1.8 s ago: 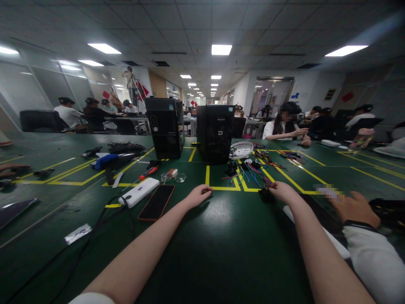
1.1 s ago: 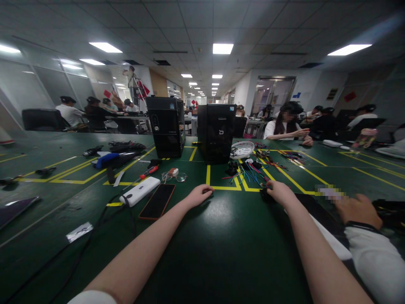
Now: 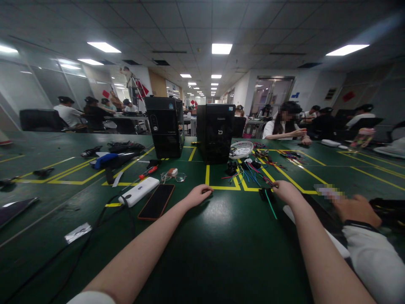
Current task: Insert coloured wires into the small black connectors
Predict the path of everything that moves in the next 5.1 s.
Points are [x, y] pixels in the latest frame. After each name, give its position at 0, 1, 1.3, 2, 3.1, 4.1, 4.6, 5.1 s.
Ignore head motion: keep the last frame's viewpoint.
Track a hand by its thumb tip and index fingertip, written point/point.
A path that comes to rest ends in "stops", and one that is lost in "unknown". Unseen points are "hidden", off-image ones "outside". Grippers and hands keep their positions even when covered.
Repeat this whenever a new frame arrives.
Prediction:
black connector with coloured wires: [265, 193] [265, 193] [265, 194] hidden [263, 192] [209, 200] [207, 198] [206, 192]
left hand: [211, 192]/[214, 192] [211, 192]/[215, 192] [211, 192]/[215, 192] [211, 192]/[215, 192] [211, 192]/[214, 192] [208, 186]/[212, 186] [207, 186]/[213, 185] [203, 182]/[209, 183]

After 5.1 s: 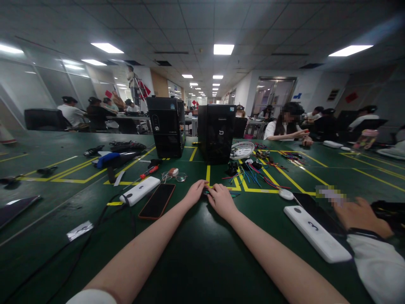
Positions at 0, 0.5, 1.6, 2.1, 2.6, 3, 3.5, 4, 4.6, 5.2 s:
left hand: [204, 182]/[209, 183] [204, 184]/[209, 181] [206, 187]/[210, 181] [209, 198]/[210, 189] [208, 200]/[210, 190] [209, 200]/[210, 191] [208, 199]/[209, 190] [208, 197]/[208, 188] [208, 199]/[210, 189] [208, 195]/[208, 188]
right hand: [210, 196]/[208, 189] [210, 197]/[208, 192] [213, 197]/[209, 190] [213, 196]/[209, 192] [209, 195]/[207, 194] [209, 194]/[207, 193] [212, 193]/[210, 192] [214, 194]/[213, 191] [216, 192]/[215, 193] [210, 199]/[208, 199]

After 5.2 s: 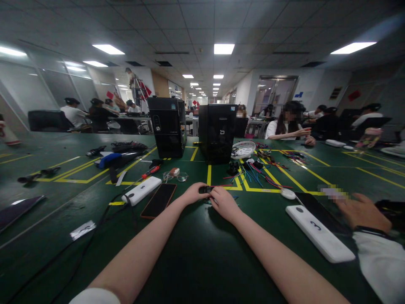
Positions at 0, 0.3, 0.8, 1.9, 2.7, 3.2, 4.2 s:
left hand: [209, 195]/[209, 187] [209, 194]/[209, 187] [216, 198]/[217, 188] [216, 199]/[218, 189] [216, 199]/[218, 189] [216, 199]/[218, 189] [211, 192]/[211, 185]
right hand: [211, 199]/[210, 199] [209, 201]/[208, 200] [218, 191]/[216, 189] [219, 190]/[217, 190] [219, 190]/[217, 190] [219, 190]/[216, 189] [215, 191]/[213, 191]

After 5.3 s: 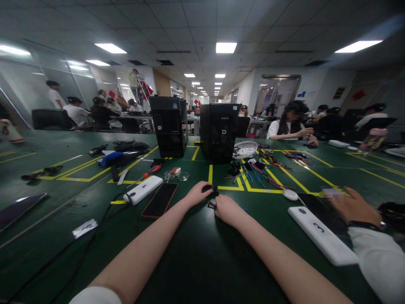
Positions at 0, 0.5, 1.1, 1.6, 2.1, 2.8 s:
black connector with coloured wires: [213, 203] [216, 195] [221, 193] [242, 195] [274, 195] [273, 196]
left hand: [212, 190]/[213, 186] [213, 193]/[216, 185] [215, 196]/[218, 183] [216, 197]/[219, 189] [216, 199]/[219, 194] [216, 199]/[219, 194]
right hand: [218, 207]/[216, 203] [217, 196]/[216, 191] [219, 195]/[223, 195] [243, 196]/[249, 197] [272, 192]/[279, 198] [277, 191]/[272, 191]

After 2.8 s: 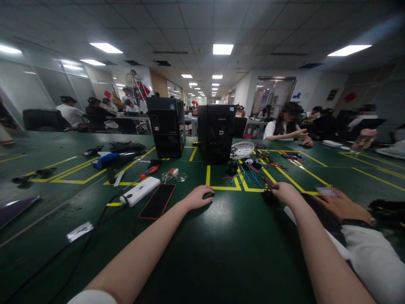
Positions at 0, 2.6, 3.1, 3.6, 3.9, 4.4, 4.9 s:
black connector with coloured wires: [269, 195] hidden [268, 194] [267, 194] [267, 194] [207, 195] [206, 195]
left hand: [213, 199]/[216, 194] [212, 198]/[216, 194] [212, 198]/[216, 194] [213, 199]/[216, 194] [212, 198]/[216, 194] [202, 181]/[206, 182] [202, 184]/[206, 182]

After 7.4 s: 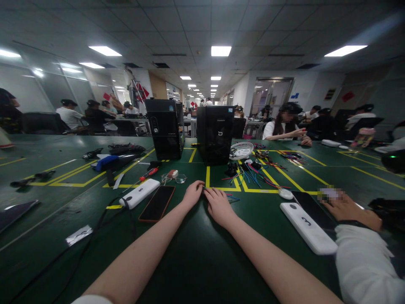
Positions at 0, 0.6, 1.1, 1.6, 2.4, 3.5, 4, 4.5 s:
black connector with coloured wires: [204, 197] [205, 195] [205, 196] [208, 195] [207, 192] [206, 187] [211, 192] [213, 193]
left hand: [202, 185]/[206, 183] [202, 185]/[204, 182] [204, 185]/[205, 185] [209, 203]/[212, 185] [211, 199]/[213, 186] [208, 191]/[208, 185] [211, 197]/[211, 189] [213, 199]/[212, 190]
right hand: [210, 203]/[204, 191] [209, 203]/[203, 190] [210, 203]/[203, 190] [214, 198]/[210, 192] [211, 194]/[208, 193] [209, 194]/[207, 194] [215, 190]/[213, 184] [217, 187]/[215, 187]

